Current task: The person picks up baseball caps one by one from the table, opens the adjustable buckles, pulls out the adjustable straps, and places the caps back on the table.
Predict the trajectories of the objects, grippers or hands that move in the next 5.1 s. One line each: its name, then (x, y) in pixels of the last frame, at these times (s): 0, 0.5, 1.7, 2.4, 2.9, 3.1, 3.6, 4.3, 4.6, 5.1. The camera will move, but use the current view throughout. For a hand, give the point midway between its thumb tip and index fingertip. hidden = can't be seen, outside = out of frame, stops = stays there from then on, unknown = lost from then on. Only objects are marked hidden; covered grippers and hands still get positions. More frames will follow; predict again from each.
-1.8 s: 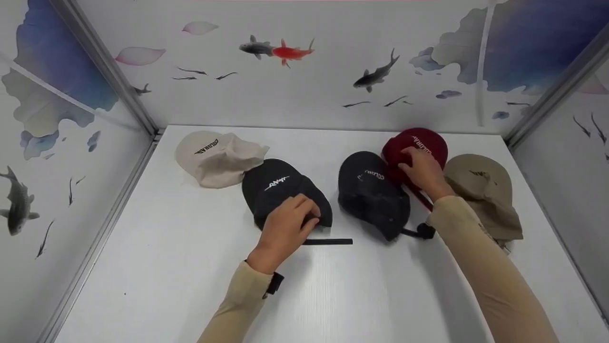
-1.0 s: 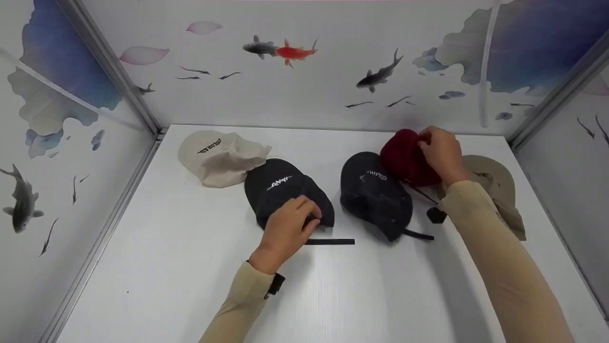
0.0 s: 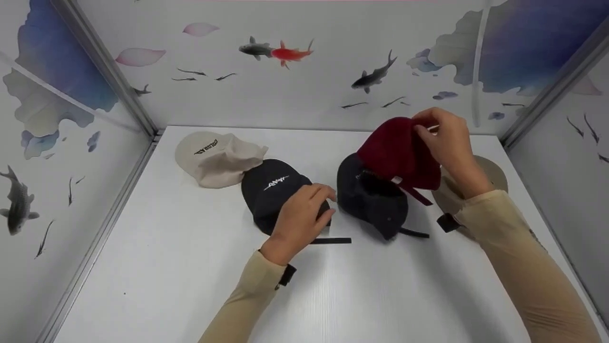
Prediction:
dark red baseball cap: (400, 154) (387, 164) (358, 197) (357, 193) (345, 187) (344, 185) (345, 184) stops
left hand: (338, 205) (361, 189) (349, 188) (344, 191) (363, 219) (361, 215) (353, 210) (361, 213) (358, 205) (362, 207)
right hand: (419, 124) (406, 128) (366, 193) (363, 223) (369, 212) (367, 211) (367, 209) (371, 207) stops

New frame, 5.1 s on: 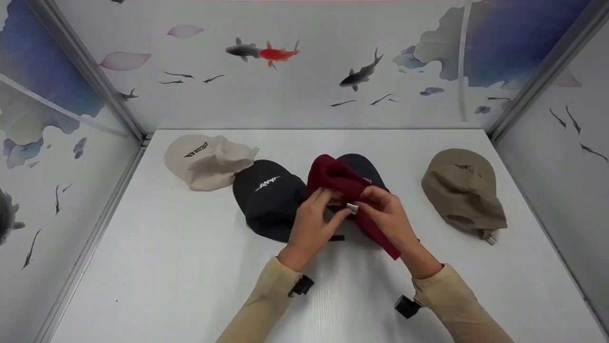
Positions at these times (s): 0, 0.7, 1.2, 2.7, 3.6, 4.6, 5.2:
left hand: (352, 204) (351, 205) (332, 197) (325, 189) (336, 195) (359, 209) (338, 210)
right hand: (362, 203) (362, 204) (372, 201) (378, 182) (363, 175) (350, 175) (359, 175)

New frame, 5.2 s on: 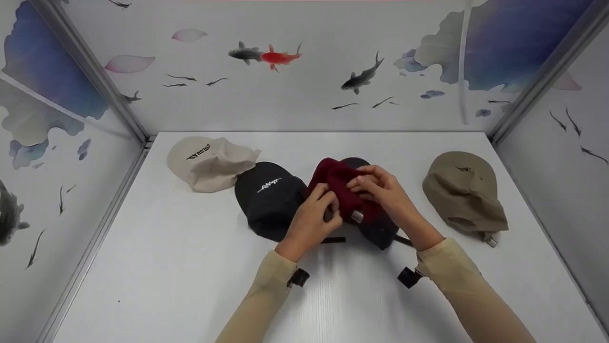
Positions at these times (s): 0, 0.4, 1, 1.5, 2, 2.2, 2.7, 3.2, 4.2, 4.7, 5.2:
dark red baseball cap: (343, 189) (342, 191) (341, 191) (341, 188) (341, 189) (341, 190) (338, 191) (337, 186) (352, 185) (369, 150) (381, 163)
left hand: (340, 212) (336, 208) (333, 205) (333, 206) (332, 200) (333, 199) (346, 204) (351, 207) (338, 199) (334, 202) (329, 204)
right hand: (360, 176) (358, 187) (356, 193) (362, 188) (357, 195) (357, 193) (360, 188) (361, 184) (379, 182) (398, 147) (399, 175)

